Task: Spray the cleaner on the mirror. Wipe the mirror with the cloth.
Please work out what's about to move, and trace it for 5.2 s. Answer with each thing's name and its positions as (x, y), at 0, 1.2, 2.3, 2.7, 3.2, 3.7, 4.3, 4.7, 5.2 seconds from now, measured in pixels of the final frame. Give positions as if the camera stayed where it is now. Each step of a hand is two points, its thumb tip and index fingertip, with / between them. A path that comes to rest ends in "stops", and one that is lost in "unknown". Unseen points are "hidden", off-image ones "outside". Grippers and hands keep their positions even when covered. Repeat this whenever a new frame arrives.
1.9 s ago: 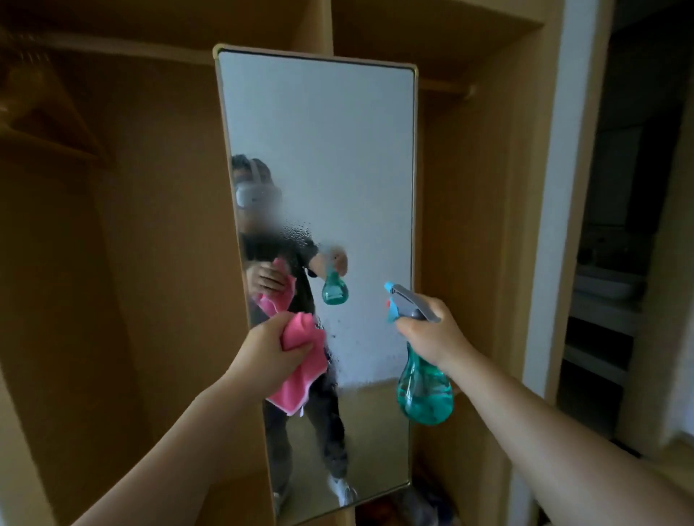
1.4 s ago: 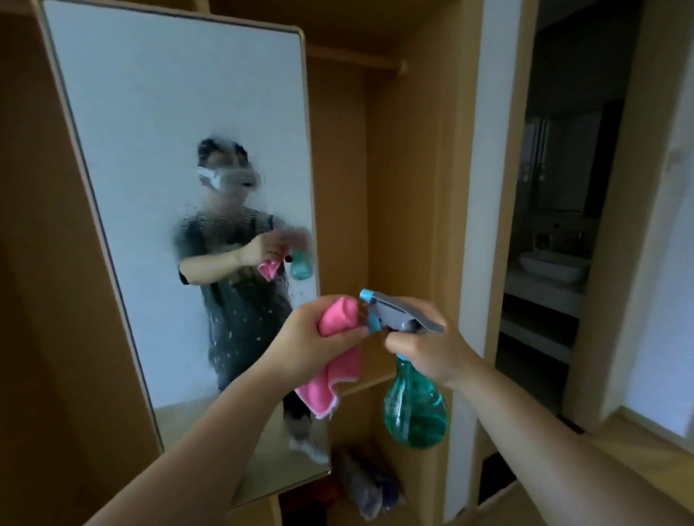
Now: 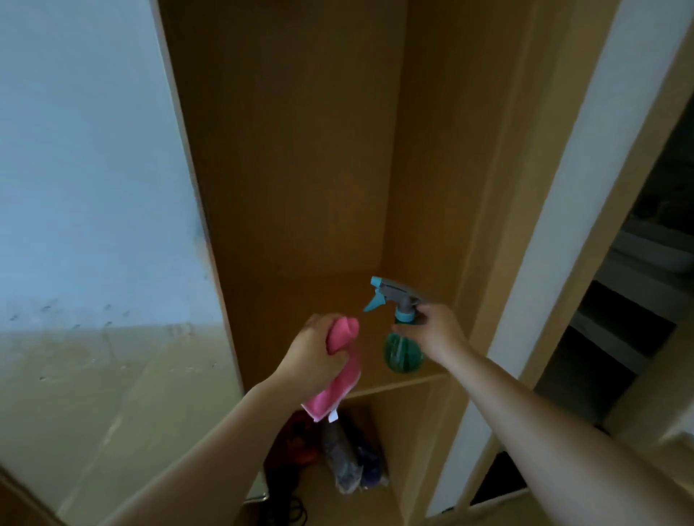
green spray bottle: (403, 331) (391, 322) (374, 322) stops
pink cloth: (337, 371) (365, 351) (99, 386) outside outside outside outside outside outside
left hand: (341, 349)/(351, 324) (363, 329)/(367, 315) (12, 403)/(30, 334) outside outside outside outside outside outside
right hand: (389, 326)/(397, 317) (393, 323)/(388, 318) (119, 293)/(113, 308) outside unknown

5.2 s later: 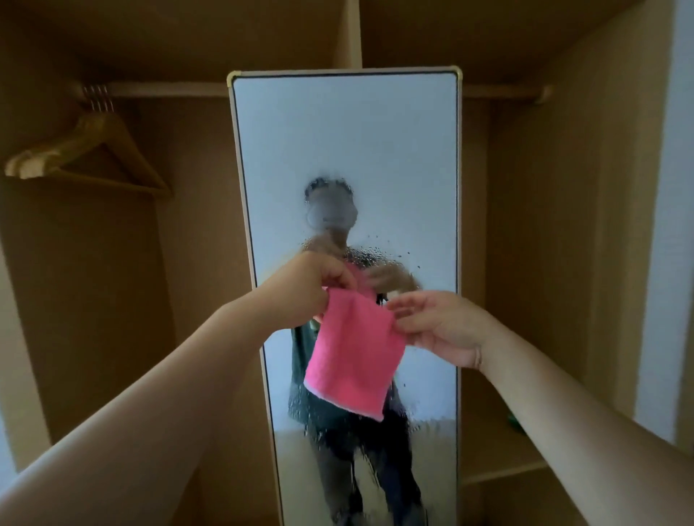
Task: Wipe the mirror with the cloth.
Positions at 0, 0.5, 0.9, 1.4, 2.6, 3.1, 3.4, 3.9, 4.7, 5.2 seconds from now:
pink cloth: (356, 352) (394, 324) (416, 286) (432, 233) (418, 186) (414, 189) (410, 190) (413, 156) (410, 186) (408, 217)
left hand: (319, 300)/(353, 300) (304, 332)/(343, 303) (403, 266)/(403, 271) (409, 219)/(406, 197) (281, 172)/(280, 173) (243, 189)/(235, 177) (241, 192)/(248, 194) (243, 191)/(247, 192) (245, 192)/(244, 183) (247, 192)/(246, 184)
right hand: (391, 327)/(379, 312) (396, 245)/(388, 235) (417, 212)/(409, 212) (464, 149)/(446, 160) (379, 185)/(413, 134) (387, 177)/(409, 137) (385, 178)/(405, 141) (388, 144)/(402, 105) (379, 194)/(392, 150) (379, 227)/(394, 184)

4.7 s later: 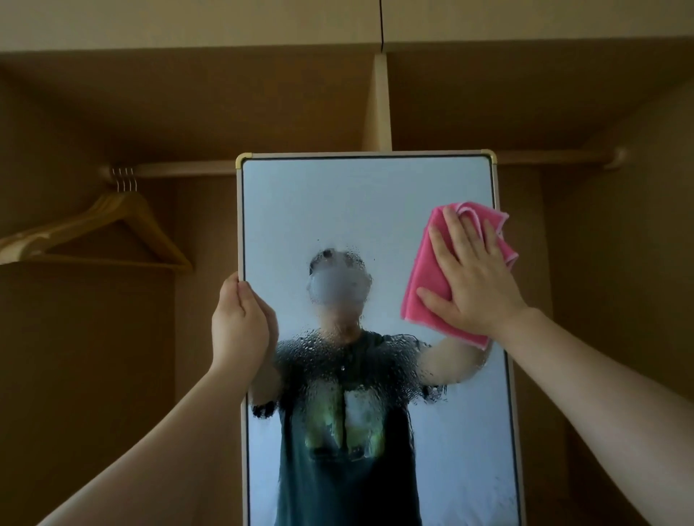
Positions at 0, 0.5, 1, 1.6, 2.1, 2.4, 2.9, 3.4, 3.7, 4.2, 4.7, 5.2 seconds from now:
pink cloth: (458, 273) (456, 315) (451, 295) (428, 213) (421, 252) (414, 296) (413, 351) (405, 299) (400, 252) (394, 210) (388, 223) (371, 288)
left hand: (238, 281)/(242, 268) (240, 282)/(244, 270) (239, 281)/(244, 271) (239, 281)/(242, 272) (240, 283)/(244, 272) (241, 283)/(247, 274) (238, 284)/(255, 291) (237, 283)/(255, 298) (237, 283)/(255, 299) (237, 281)/(253, 296) stops
right hand: (415, 284)/(431, 227) (416, 327)/(435, 269) (409, 299)/(425, 244) (389, 212)/(398, 163) (384, 256)/(391, 207) (379, 302)/(384, 250) (380, 364)/(376, 312) (375, 309)/(362, 264) (367, 259)/(356, 216) (358, 213)/(352, 169) (348, 224)/(352, 180) (333, 298)/(335, 248)

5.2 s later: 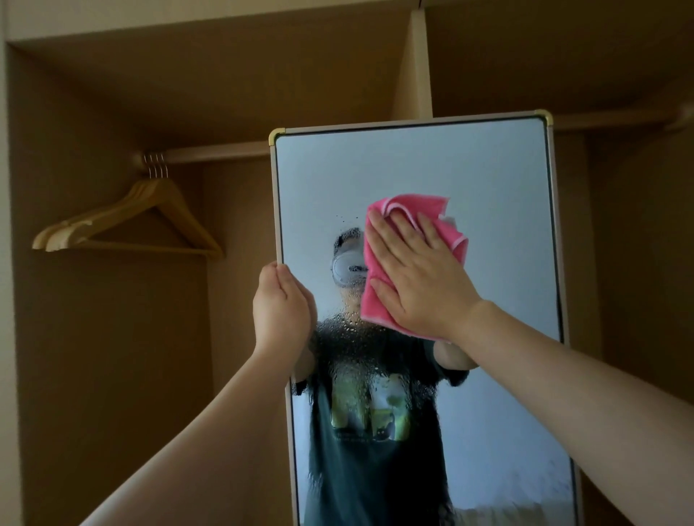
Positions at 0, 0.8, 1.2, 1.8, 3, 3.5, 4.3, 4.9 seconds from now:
pink cloth: (413, 266) (412, 316) (387, 255) (366, 180) (351, 337) (335, 252) (323, 215) (327, 299)
left hand: (275, 263)/(291, 275) (282, 312)/(298, 341) (280, 312)/(298, 338) (279, 313)/(297, 337) (284, 327)/(297, 350) (285, 370)/(304, 373) (284, 384)/(299, 397) (285, 399)/(306, 397)
right hand: (374, 277)/(374, 226) (373, 333)/(370, 278) (352, 268)/(342, 225) (320, 183)/(319, 140) (314, 354)/(302, 306) (294, 261)/(286, 217) (280, 220)/(284, 173) (284, 308)/(285, 253)

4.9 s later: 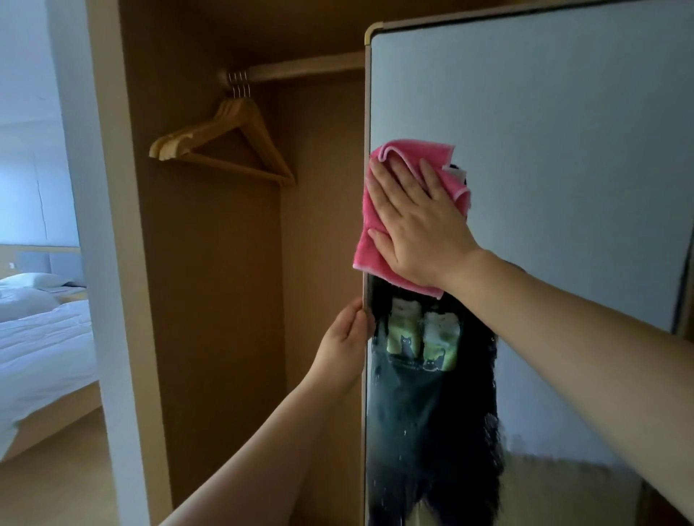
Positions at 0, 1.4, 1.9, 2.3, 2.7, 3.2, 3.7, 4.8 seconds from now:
pink cloth: (411, 217) (410, 346) (413, 357) (423, 331) (443, 282) (451, 280) (467, 343) (513, 369)
left hand: (362, 308)/(381, 309) (358, 425)/(376, 382) (353, 430)/(371, 383) (352, 426)/(370, 382) (358, 414)/(381, 388) (364, 379)/(374, 399) (362, 377)/(371, 399) (356, 367)/(373, 394)
right hand: (368, 223)/(372, 167) (370, 358)/(371, 308) (376, 366)/(371, 318) (387, 338)/(378, 290) (405, 285)/(404, 235) (413, 283)/(414, 234) (434, 346)/(439, 298) (479, 373)/(478, 322)

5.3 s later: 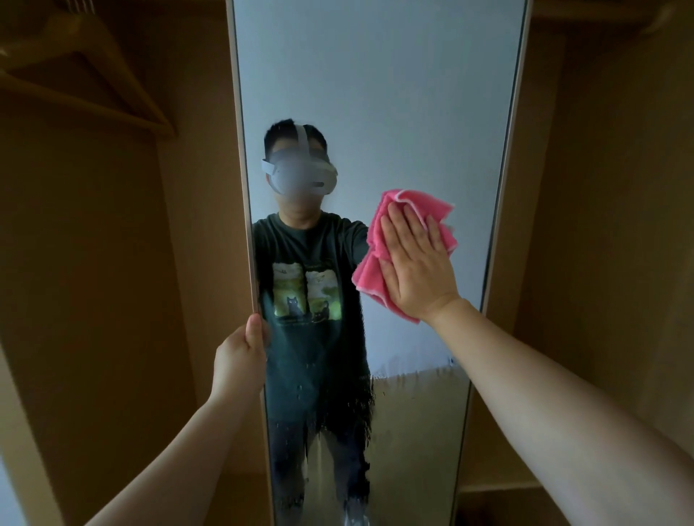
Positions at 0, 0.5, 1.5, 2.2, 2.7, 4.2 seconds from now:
pink cloth: (404, 254) (425, 324) (463, 279) (455, 299) (451, 312) (445, 431)
left hand: (251, 312)/(266, 341) (251, 314)/(267, 342) (251, 316)/(271, 343) (252, 350)/(277, 370) (253, 367)/(278, 382) (261, 471)/(285, 479)
right hand: (378, 256)/(386, 212) (405, 326)/(415, 285) (438, 273)/(455, 235) (425, 297)/(449, 261) (422, 306)/(448, 267) (421, 431)/(432, 394)

